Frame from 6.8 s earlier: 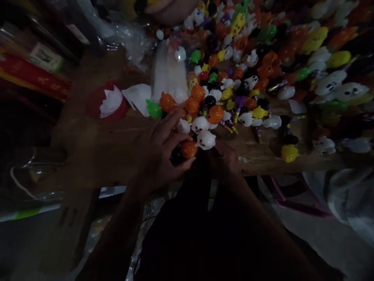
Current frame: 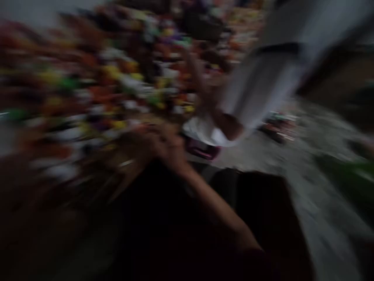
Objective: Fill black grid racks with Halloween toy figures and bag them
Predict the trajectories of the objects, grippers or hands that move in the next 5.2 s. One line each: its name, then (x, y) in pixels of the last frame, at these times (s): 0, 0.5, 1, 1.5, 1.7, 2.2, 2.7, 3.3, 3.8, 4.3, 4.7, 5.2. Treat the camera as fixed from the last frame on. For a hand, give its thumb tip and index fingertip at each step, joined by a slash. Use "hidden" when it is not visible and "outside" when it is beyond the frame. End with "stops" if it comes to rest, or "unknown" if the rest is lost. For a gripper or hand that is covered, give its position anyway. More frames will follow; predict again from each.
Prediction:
white cat toy figure: hidden (98, 126) (98, 131) (93, 135) (96, 134) (95, 138) (70, 130) (59, 143) (65, 153) (65, 161) stops
black and purple toy figure: hidden (78, 116) (78, 116) (78, 116) (78, 116) (78, 116) (78, 116) (78, 116) (78, 116) (78, 116) (82, 119) (27, 120)

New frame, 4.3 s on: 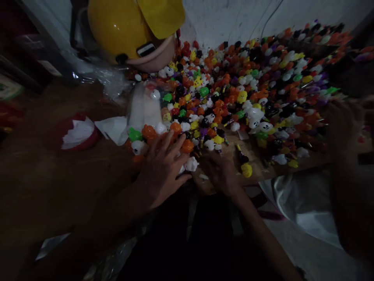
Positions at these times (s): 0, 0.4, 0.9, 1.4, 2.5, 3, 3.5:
black and purple toy figure: (204, 128) (203, 130) (207, 137) (178, 156) (177, 150) hidden hidden
left hand: (186, 170)/(187, 158) (187, 170)/(187, 162) (185, 174)/(185, 165) (190, 176)/(188, 164) (178, 168)/(183, 157) (160, 181)/(153, 157) (170, 170)/(166, 145)

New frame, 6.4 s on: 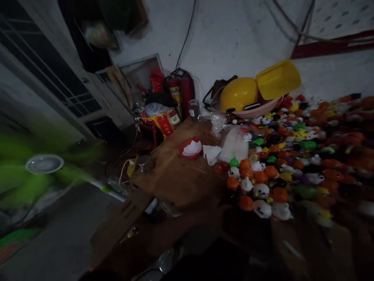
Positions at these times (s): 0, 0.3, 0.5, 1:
black grid rack: (245, 226) (242, 221) (244, 220) (255, 222)
green pumpkin toy figure: hidden (282, 215) (280, 213) (264, 226)
left hand: (231, 203)/(234, 195) (227, 200)/(230, 203) (225, 201)/(227, 199) (239, 211)/(238, 207)

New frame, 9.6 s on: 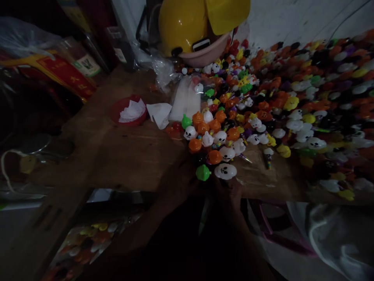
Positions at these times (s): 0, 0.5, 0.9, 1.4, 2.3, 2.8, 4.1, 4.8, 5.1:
black grid rack: (214, 172) (212, 172) (212, 171) (214, 171) (221, 172) stops
white ghost toy figure: (226, 171) (227, 173) (228, 171) (226, 171) (220, 170) (218, 172) stops
left hand: (200, 175)/(205, 164) (197, 178)/(198, 173) (200, 174)/(202, 170) (199, 175)/(201, 175) (205, 189)/(206, 183) (218, 178)/(221, 165) (222, 175)/(219, 169) (214, 172)/(214, 168) (220, 173)/(215, 168)
right hand: (214, 174)/(212, 176) (210, 173)/(210, 173) (211, 172)/(210, 173) (210, 172)/(211, 172) (209, 173)/(205, 168) (205, 172)/(203, 172) (209, 176)/(208, 171) (251, 150)/(245, 147) (241, 137)/(238, 133)

